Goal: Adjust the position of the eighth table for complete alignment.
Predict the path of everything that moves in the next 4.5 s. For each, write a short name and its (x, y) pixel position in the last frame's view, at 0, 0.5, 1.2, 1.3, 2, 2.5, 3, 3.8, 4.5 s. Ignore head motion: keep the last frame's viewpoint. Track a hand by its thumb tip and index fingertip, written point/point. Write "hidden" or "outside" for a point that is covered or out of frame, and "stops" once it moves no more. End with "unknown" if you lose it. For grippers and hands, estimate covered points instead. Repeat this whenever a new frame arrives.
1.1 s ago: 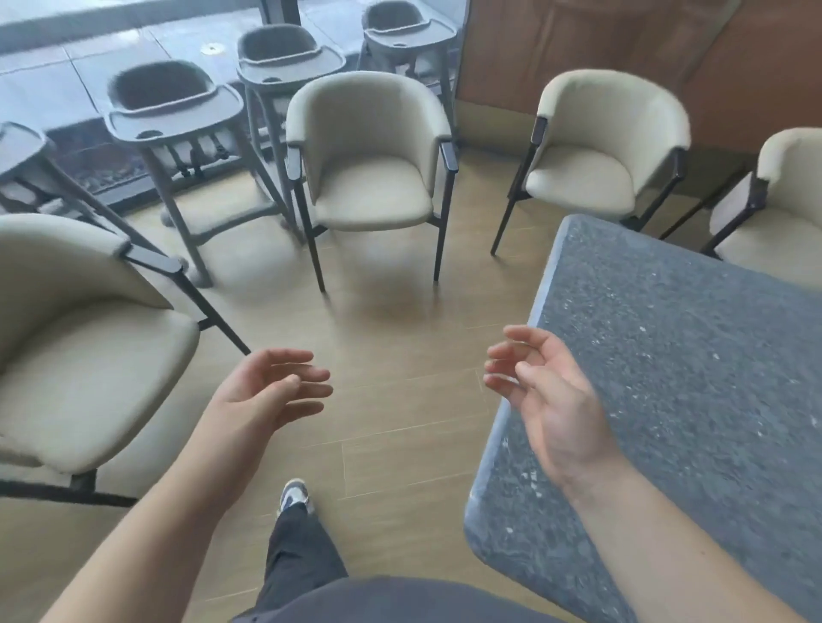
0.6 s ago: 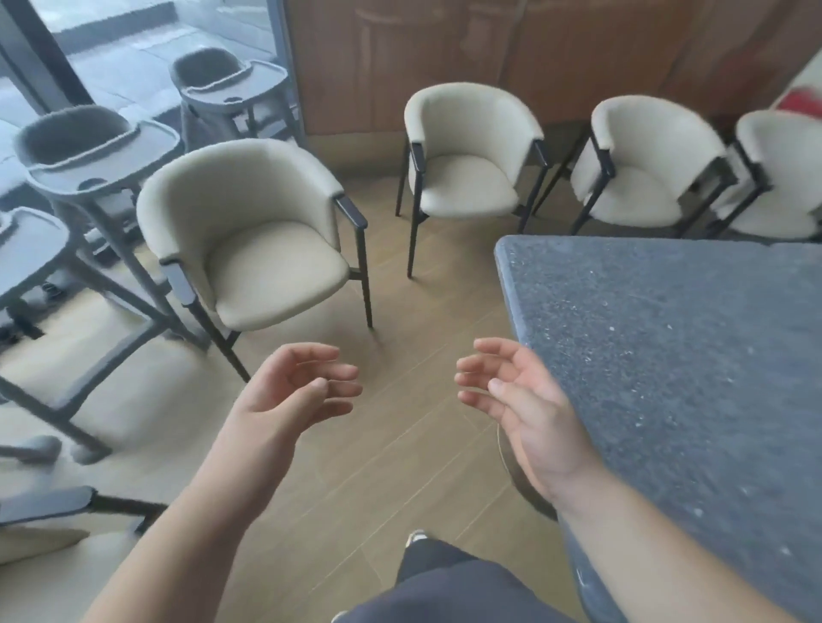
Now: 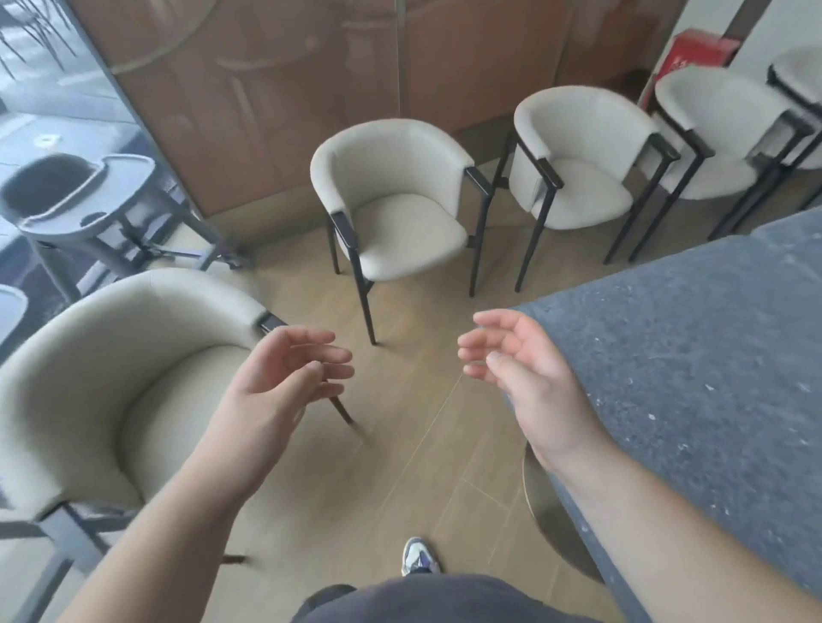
dark gray speckled square table: (738, 417) (738, 417) (738, 417) (738, 417) (738, 417) (738, 417) (738, 417) (738, 417) (713, 399)
left hand: (313, 370)/(330, 344) (346, 178)/(359, 165) (553, 82)/(570, 74) (563, 83)/(581, 72) (656, 73)/(674, 64) (764, 106)/(785, 105) (820, 125)/outside (738, 216)/(739, 222) (713, 247)/(708, 258)
right hand: (494, 359)/(476, 325) (454, 204)/(450, 179) (604, 141)/(614, 117) (614, 133)/(624, 110) (674, 124)/(695, 100) (788, 177)/(814, 159) outside (716, 231)/(716, 241) (688, 268)/(685, 273)

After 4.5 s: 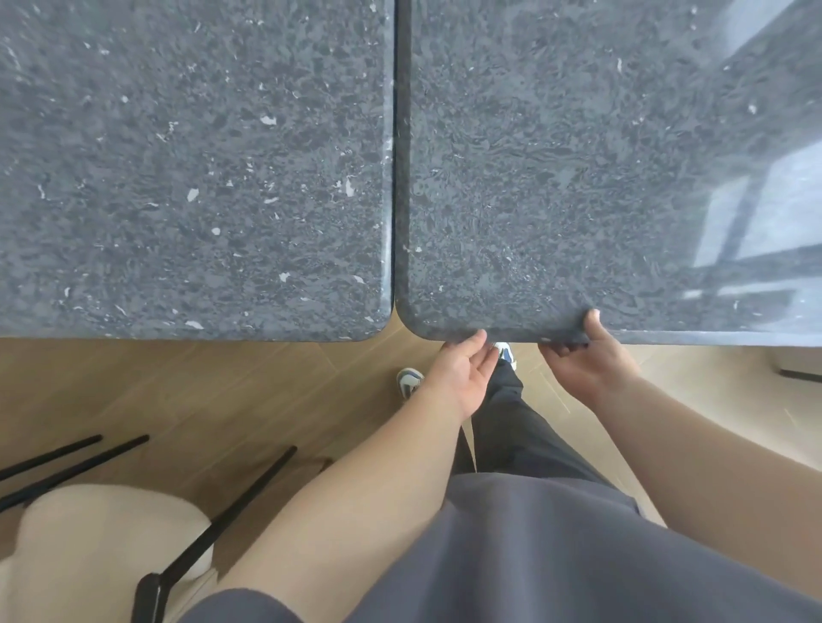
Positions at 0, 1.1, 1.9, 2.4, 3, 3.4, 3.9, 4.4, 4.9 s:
dark gray speckled square table: (629, 141) (635, 130) (685, 122) (681, 122) (677, 128) (682, 124) (696, 128) stops
left hand: (483, 331)/(480, 323) (462, 293)/(474, 301) (469, 301)/(477, 315) (453, 301)/(473, 310) (447, 296)/(462, 306) stops
right hand: (582, 306)/(555, 310) (715, 294)/(666, 294) (663, 306)/(620, 317) (626, 295)/(599, 303) (607, 290)/(572, 302) (606, 299)/(572, 303) (598, 305)/(574, 308) stops

